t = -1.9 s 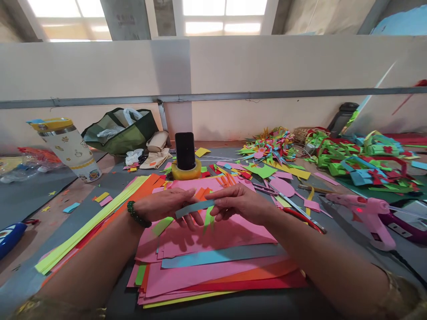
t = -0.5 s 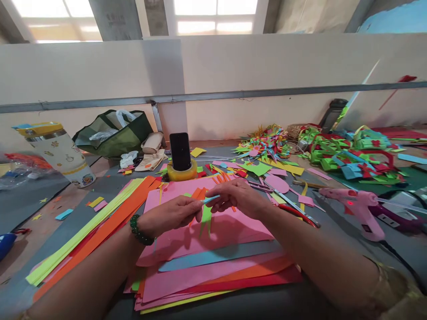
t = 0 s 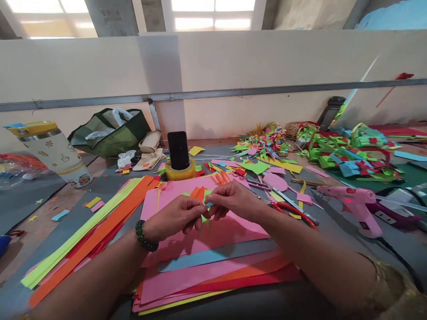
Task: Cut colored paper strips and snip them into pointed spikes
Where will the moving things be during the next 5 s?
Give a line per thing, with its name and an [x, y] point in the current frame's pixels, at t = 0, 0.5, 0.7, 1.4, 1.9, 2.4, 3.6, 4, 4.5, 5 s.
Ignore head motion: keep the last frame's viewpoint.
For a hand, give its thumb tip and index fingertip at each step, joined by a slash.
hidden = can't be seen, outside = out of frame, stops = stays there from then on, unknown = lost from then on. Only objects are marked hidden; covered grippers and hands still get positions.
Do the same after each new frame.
short blue paper strip: [204, 208] [199, 211] [196, 214] [192, 221] [193, 219] [192, 222] [200, 211] [207, 200] [210, 194] [207, 197]
left hand: [211, 206]/[206, 220] [209, 201]/[208, 219] [210, 203]/[208, 219] [211, 204]/[211, 220] [212, 207]/[210, 219] [213, 207]/[208, 222] [212, 207]/[205, 215] [208, 208]/[200, 213] [204, 202]/[199, 211] [202, 205]/[196, 214]
right hand: [206, 194]/[206, 206] [206, 199]/[210, 206] [207, 199]/[211, 206] [205, 203]/[210, 208] [205, 200]/[211, 206] [205, 203]/[211, 208] [211, 195]/[217, 199] [216, 187]/[222, 192] [221, 181]/[224, 187] [217, 186]/[222, 191]

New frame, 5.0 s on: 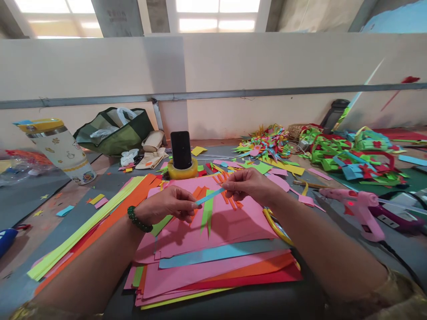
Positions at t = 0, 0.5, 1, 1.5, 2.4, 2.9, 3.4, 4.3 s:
short blue paper strip: [209, 196] [198, 216] [199, 213] [199, 216] [207, 206] [209, 208] [207, 198] [189, 186]
left hand: [205, 204]/[199, 213] [213, 208]/[211, 218] [214, 205]/[212, 219] [214, 211]/[211, 222] [207, 209]/[208, 219] [212, 210]/[209, 220] [203, 201]/[199, 212] [204, 185]/[204, 194]
right hand: [220, 185]/[225, 191] [208, 199]/[212, 205] [209, 201]/[214, 204] [209, 206]/[213, 208] [213, 201]/[219, 204] [211, 207]/[214, 210] [218, 198]/[225, 204] [209, 193]/[215, 203]

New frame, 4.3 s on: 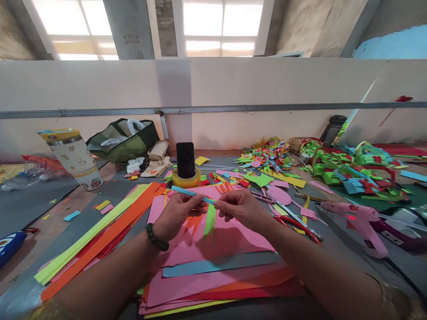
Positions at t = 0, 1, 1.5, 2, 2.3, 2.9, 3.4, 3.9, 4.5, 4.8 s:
short blue paper strip: [193, 195] [177, 181] [183, 183] [195, 194] stops
scissors with yellow and red handles: [282, 219] [294, 223] [284, 235] [268, 252] [261, 254] [258, 250] [258, 250] [258, 251] [263, 252] [265, 253]
left hand: [207, 194]/[207, 203] [190, 181]/[190, 184] [195, 187]/[197, 192] [207, 199]/[210, 206] [211, 202]/[211, 210] [211, 203]/[212, 212] stops
right hand: [212, 202]/[218, 212] [309, 237]/[297, 216] unknown

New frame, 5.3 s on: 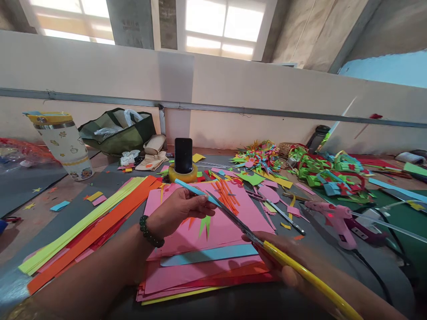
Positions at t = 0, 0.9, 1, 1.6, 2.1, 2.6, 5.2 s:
short blue paper strip: [196, 191] [188, 183] [184, 181] [207, 202] [201, 208] [210, 199] [214, 212]
scissors with yellow and red handles: [262, 244] [268, 210] [268, 211] [277, 209] stops
left hand: [211, 196]/[214, 205] [199, 184]/[204, 196] [194, 183]/[203, 193] [209, 209]/[205, 226] [215, 200]/[212, 214] [211, 206]/[210, 213] unknown
right hand: [277, 268]/[252, 235] [266, 213]/[269, 213] [269, 215]/[270, 213] [206, 187]/[204, 188] [206, 196]/[205, 190] [215, 190]/[214, 179] [217, 185]/[213, 188]

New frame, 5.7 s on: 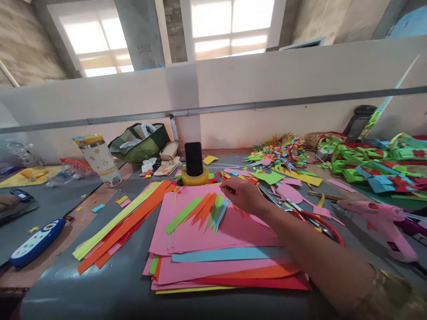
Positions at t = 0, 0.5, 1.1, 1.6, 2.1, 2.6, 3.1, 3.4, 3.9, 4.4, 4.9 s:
short green paper strip: [183, 215] [183, 215] [186, 210] [180, 211] [180, 204] [186, 213] [199, 201] [204, 200] [199, 199] [191, 218] [194, 215]
right hand: [225, 189]/[222, 193] [227, 185]/[223, 188] [227, 188]/[223, 192] [228, 201]/[219, 205] [227, 188]/[219, 189] [217, 185]/[210, 189] [214, 192]/[215, 193] [213, 191]/[218, 195] [216, 192]/[211, 192] [210, 205]/[203, 203] [212, 201]/[208, 209]

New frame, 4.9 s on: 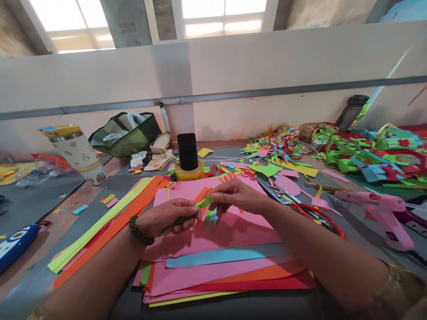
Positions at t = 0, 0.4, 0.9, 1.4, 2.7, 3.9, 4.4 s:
short green paper strip: [190, 213] [200, 209] [200, 210] [188, 227] [193, 223] [207, 208] [208, 204]
left hand: [203, 208]/[201, 220] [208, 201]/[208, 218] [209, 201]/[209, 219] [210, 205]/[211, 223] [209, 211]/[213, 224] [205, 206]/[208, 220] [205, 210]/[203, 218]
right hand: [211, 197]/[206, 205] [207, 200]/[205, 205] [207, 200]/[212, 205] [205, 200]/[216, 209] [210, 202]/[220, 207] [223, 187]/[230, 191] [225, 188]/[231, 191]

